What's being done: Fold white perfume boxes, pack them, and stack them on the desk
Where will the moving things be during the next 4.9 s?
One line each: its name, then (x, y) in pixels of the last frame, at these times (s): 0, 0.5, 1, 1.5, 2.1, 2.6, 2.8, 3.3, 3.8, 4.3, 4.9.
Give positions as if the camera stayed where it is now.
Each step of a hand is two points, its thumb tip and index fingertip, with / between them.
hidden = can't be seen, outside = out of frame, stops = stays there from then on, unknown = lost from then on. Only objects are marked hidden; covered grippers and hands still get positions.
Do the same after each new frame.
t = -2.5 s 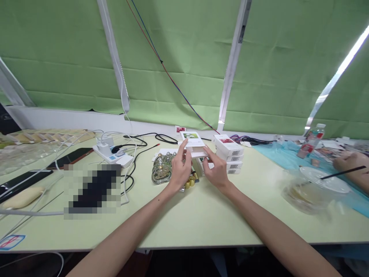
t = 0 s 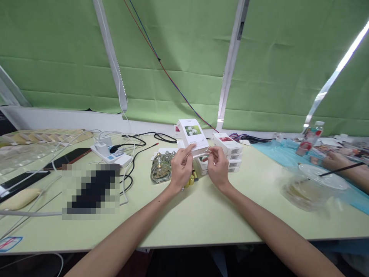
left hand: (191, 154)/(196, 145) (191, 155)/(196, 146) (191, 155)/(197, 146) (195, 154)/(199, 147) (199, 155)/(200, 146) stops
right hand: (210, 155)/(209, 151) (209, 153)/(205, 151) (209, 153)/(206, 152) (212, 152)/(208, 152) (212, 152)/(208, 152) (213, 150)/(214, 149) (213, 149)/(216, 148) (211, 149)/(212, 144) (210, 149)/(209, 141) (210, 148)/(206, 145) (210, 148)/(206, 145)

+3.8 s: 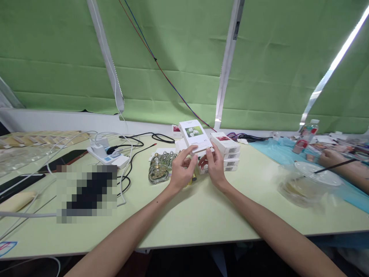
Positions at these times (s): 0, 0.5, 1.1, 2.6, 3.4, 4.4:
right hand: (207, 149)/(206, 141) (207, 148)/(203, 144) (207, 148)/(203, 145) (207, 147)/(203, 151) stops

